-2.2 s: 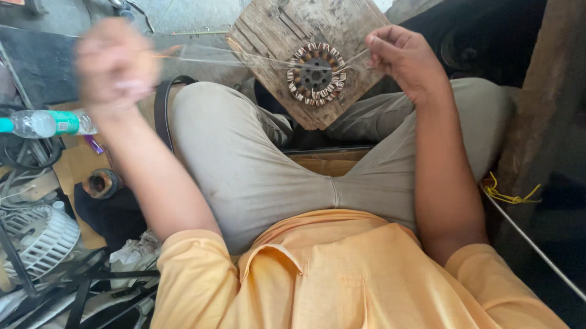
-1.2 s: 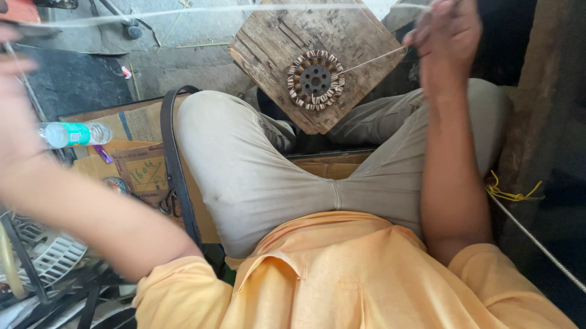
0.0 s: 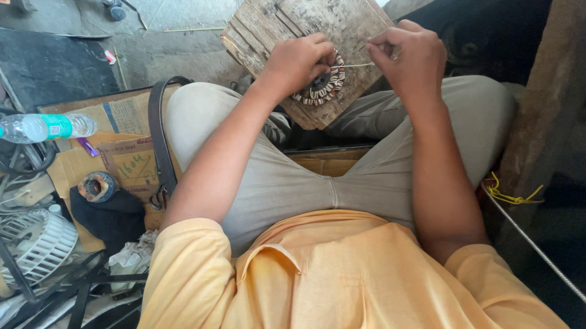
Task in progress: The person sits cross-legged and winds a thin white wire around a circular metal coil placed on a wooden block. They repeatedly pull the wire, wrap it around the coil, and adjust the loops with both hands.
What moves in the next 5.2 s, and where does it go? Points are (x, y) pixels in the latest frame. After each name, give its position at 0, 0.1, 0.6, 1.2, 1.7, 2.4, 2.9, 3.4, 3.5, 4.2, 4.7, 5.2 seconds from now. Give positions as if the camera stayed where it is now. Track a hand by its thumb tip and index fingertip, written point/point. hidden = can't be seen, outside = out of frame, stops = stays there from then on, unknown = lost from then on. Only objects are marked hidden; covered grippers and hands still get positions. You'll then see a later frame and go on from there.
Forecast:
thin white wire: (355, 65) (355, 73) (347, 74) (347, 71) (349, 67) (342, 63) (347, 67) (341, 56) (345, 50) (214, 75) (147, 147) (156, 100)
left hand: (328, 70)/(326, 61) (327, 70)/(328, 65) (329, 69)/(326, 63) (331, 71)/(328, 59) (330, 74)/(328, 59) (336, 65)/(331, 54) (334, 79)/(337, 44) (329, 70)/(326, 62) (320, 66)/(318, 62) (19, 115)/(22, 128) unknown
right hand: (372, 47)/(377, 45) (366, 51)/(370, 48) (351, 59)/(358, 56) (353, 54)/(358, 55) (352, 66)/(360, 68) (347, 69)/(352, 65) (346, 72)/(354, 68) (346, 53)/(349, 65) (353, 45)/(351, 63) (375, 40)/(370, 45) (340, 66)/(341, 56) (337, 76)/(341, 73)

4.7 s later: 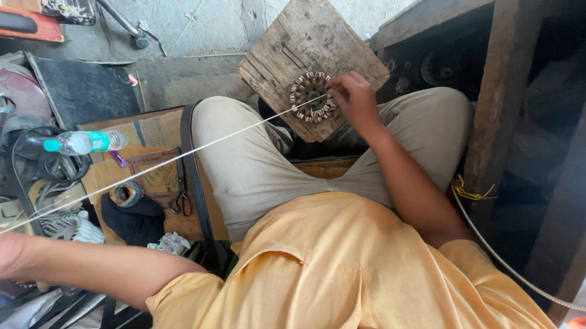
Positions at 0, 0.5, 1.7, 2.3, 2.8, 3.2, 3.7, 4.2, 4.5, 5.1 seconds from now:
thin white wire: (169, 161) (183, 124) (347, 58) (338, 88) (352, 62) (360, 59) (365, 64) (367, 64) (369, 66) (357, 66)
right hand: (330, 93)/(330, 85) (326, 104)/(329, 102) (330, 81)/(333, 73) (343, 75)/(346, 71) (336, 80)/(336, 74) (333, 81)/(336, 78) (335, 86)/(334, 81) (335, 92)/(337, 88) (333, 92)/(336, 88) (338, 80)/(342, 77)

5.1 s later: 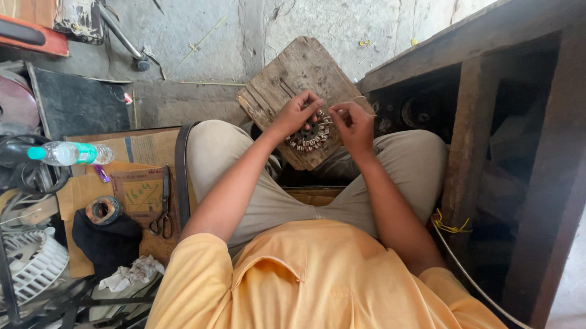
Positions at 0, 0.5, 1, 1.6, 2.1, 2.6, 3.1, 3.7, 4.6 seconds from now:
thin white wire: (348, 101) (332, 117) (332, 120) (332, 119) (332, 116) (336, 110) (336, 110) (336, 110) (340, 108)
left hand: (321, 103)/(317, 108) (322, 105)/(317, 107) (314, 125)/(312, 120) (316, 126)/(313, 122) (322, 120)/(322, 116) (315, 117)/(314, 113) (313, 121)/(314, 117) (314, 122)/(314, 119) (312, 125)/(310, 119)
right hand: (332, 110)/(336, 109) (335, 109)/(339, 105) (335, 121)/(335, 116) (335, 124)/(335, 118) (331, 117)/(332, 113) (330, 125)/(331, 121) (327, 125)/(330, 122) (326, 125)/(328, 121) (325, 117)/(332, 121)

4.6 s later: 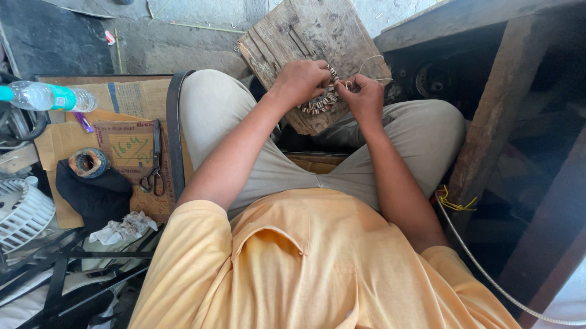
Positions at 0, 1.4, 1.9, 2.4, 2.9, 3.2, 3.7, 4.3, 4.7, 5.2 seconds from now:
thin white wire: (357, 73) hidden hidden (273, 57) (364, 76) (365, 79) (354, 75) (347, 74) (345, 77) (345, 78)
right hand: (338, 83)/(345, 87) (333, 89)/(330, 81) (326, 90)/(326, 73) (402, 65)/(396, 68) (424, 67)/(432, 71) (401, 69)/(444, 53) (339, 69)/(349, 50) (358, 60)/(362, 58) (350, 74)/(357, 73) (344, 77)/(351, 76)

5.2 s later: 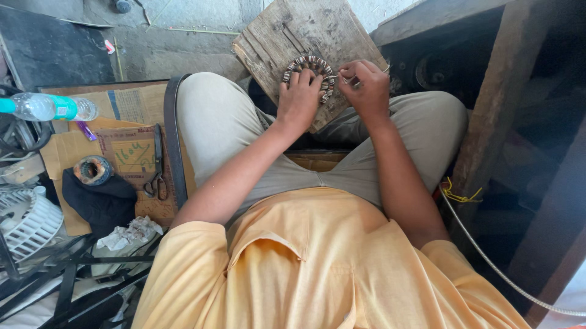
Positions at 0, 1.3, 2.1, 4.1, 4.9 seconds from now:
thin white wire: (341, 76) (335, 80) (338, 76) (163, 177) (331, 60)
left hand: (321, 96)/(320, 78) (315, 82)/(314, 74) (316, 84)/(314, 75) outside (177, 41)/(174, 45)
right hand: (339, 75)/(346, 73) (336, 83)/(344, 82) (341, 76)/(346, 73) (317, 94)/(312, 82) (419, 38)/(416, 27)

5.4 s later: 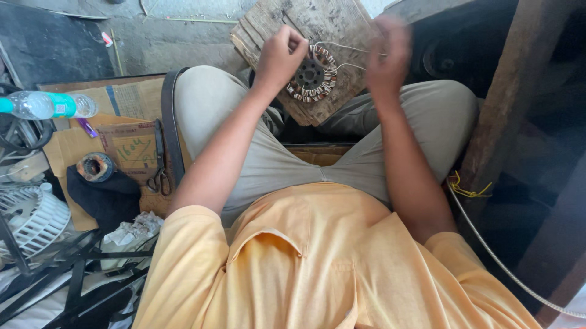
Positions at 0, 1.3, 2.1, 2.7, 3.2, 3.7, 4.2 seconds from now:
thin white wire: (346, 48) (345, 64) (341, 65) (341, 66) (383, 59) (349, 66) (383, 62)
left hand: (307, 41)/(299, 42) (322, 73)/(325, 63) (317, 61)/(314, 54) (317, 67)/(312, 62) (315, 72)/(312, 68) (303, 73)/(301, 63) (308, 68)/(301, 60)
right hand: (372, 39)/(379, 21) (357, 50)/(359, 42) (348, 61)/(354, 59) (341, 71)/(348, 72) (336, 66)/(339, 61) (341, 63)/(345, 48) (321, 76)/(324, 72)

